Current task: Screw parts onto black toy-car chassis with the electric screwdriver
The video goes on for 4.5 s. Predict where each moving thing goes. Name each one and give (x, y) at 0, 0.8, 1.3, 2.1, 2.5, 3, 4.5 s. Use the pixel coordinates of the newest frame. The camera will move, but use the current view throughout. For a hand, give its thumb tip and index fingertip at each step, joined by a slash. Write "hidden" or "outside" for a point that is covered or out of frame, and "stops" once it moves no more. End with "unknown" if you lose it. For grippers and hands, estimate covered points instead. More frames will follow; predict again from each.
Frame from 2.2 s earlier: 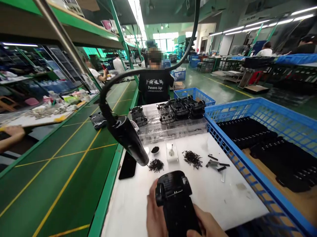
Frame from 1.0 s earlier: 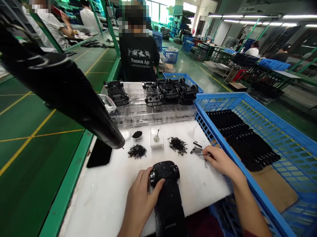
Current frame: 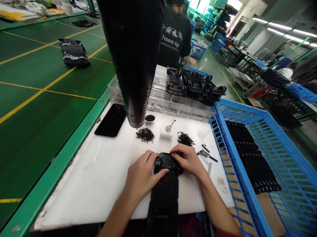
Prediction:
right hand: (174, 154)/(171, 156) (171, 152)/(168, 146) (170, 154)/(166, 147) (170, 153)/(167, 148) (169, 152)/(167, 148) (167, 151)/(165, 148) (167, 150)/(166, 146)

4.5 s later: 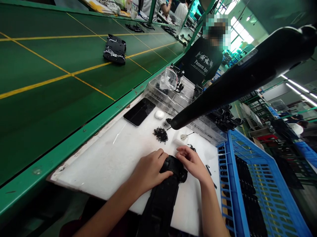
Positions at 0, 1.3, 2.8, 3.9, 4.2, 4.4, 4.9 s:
small white squeeze bottle: hidden hidden hidden (205, 175) (200, 175) (199, 171) (199, 171)
right hand: (178, 155)/(177, 151) (178, 157)/(176, 151) (180, 153)/(178, 148) (200, 173)/(202, 175) (201, 174)/(198, 175) (200, 170)/(199, 179) (199, 170)/(199, 181)

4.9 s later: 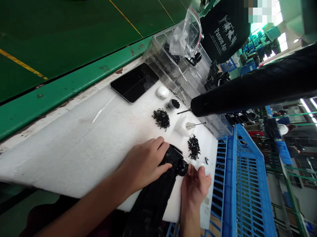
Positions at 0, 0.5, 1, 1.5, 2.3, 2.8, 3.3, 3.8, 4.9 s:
small white squeeze bottle: (200, 167) (200, 167) (200, 166) (200, 166) (206, 173) (205, 172) (210, 174) (216, 148) hidden
thin metal applicator rod: (199, 124) (199, 124) (199, 124) (199, 124) (199, 124) (199, 124) (199, 124) (199, 124) (207, 142)
right hand: (202, 166)/(199, 177) (201, 166)/(199, 174) (201, 166)/(199, 175) (200, 165)/(199, 174) (206, 172)/(204, 182) (205, 171)/(203, 179) (213, 175)/(207, 183) (210, 148)/(217, 150) (221, 153)/(218, 149)

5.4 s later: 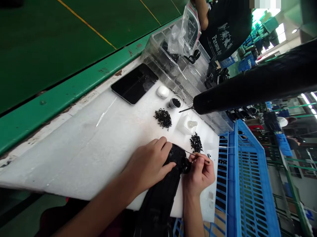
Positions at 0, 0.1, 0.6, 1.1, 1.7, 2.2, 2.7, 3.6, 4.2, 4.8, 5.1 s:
black toy-car chassis: (161, 188) (162, 188) (161, 188) (163, 185) (162, 186) (164, 184) (162, 185) (170, 190) (173, 194) (175, 192) (186, 200)
thin metal applicator rod: (192, 153) (192, 154) (193, 154) (206, 126) (204, 155) (196, 155) (206, 153) (197, 121) stops
tiny black plastic part: hidden hidden hidden hidden hidden hidden hidden hidden hidden (197, 139) (209, 162)
left hand: (171, 162)/(168, 154) (171, 162)/(168, 154) (171, 162)/(168, 154) (170, 160)/(169, 152) (169, 159)/(169, 151) (170, 160)/(168, 151) (170, 160)/(169, 151) (162, 158)/(156, 158) (157, 164)/(156, 164) (159, 162)/(154, 167) (177, 165)/(171, 166)
right hand: (201, 158)/(198, 158) (201, 158)/(198, 157) (205, 159)/(202, 158) (221, 126)/(216, 127) (222, 157)/(218, 156) (206, 159)/(203, 158) (222, 158)/(216, 157) (201, 122)/(200, 118) (200, 146)/(195, 144) (196, 143)/(192, 142) (215, 162)/(207, 159)

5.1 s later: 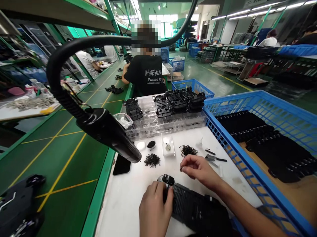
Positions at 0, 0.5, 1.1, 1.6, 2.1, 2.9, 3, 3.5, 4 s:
black toy-car chassis: (191, 207) (185, 204) (185, 203) (185, 204) (186, 203) (185, 204) (185, 204) (186, 204) (180, 197)
tiny black plastic part: (181, 170) (172, 194) (170, 196) (168, 196) hidden hidden hidden hidden hidden
left hand: (168, 189)/(168, 192) (170, 200)/(177, 204) (165, 211)/(160, 195) (165, 211)/(162, 197) (158, 208)/(162, 199) (160, 209)/(162, 200) (160, 209)/(162, 200) (159, 208)/(162, 199) (161, 212)/(162, 202)
right hand: (182, 168)/(181, 168) (176, 201)/(172, 197) (173, 199)/(170, 200) (172, 198)/(168, 200) (172, 197)/(170, 198) (172, 197)/(172, 200) (173, 197)/(173, 199) (176, 209)/(172, 205) (188, 177)/(182, 176)

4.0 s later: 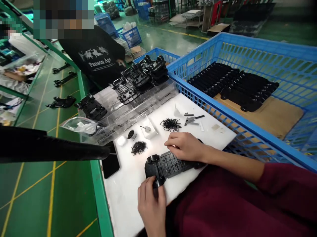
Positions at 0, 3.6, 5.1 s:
black toy-car chassis: (172, 165) (184, 159) (171, 177)
black electric screwdriver: (45, 146) (126, 176) (127, 142)
left hand: (158, 184)/(157, 177) (165, 183)/(154, 174) (131, 158)/(134, 158)
right hand: (171, 147)/(166, 149) (136, 186)/(129, 187) (115, 167)/(116, 150)

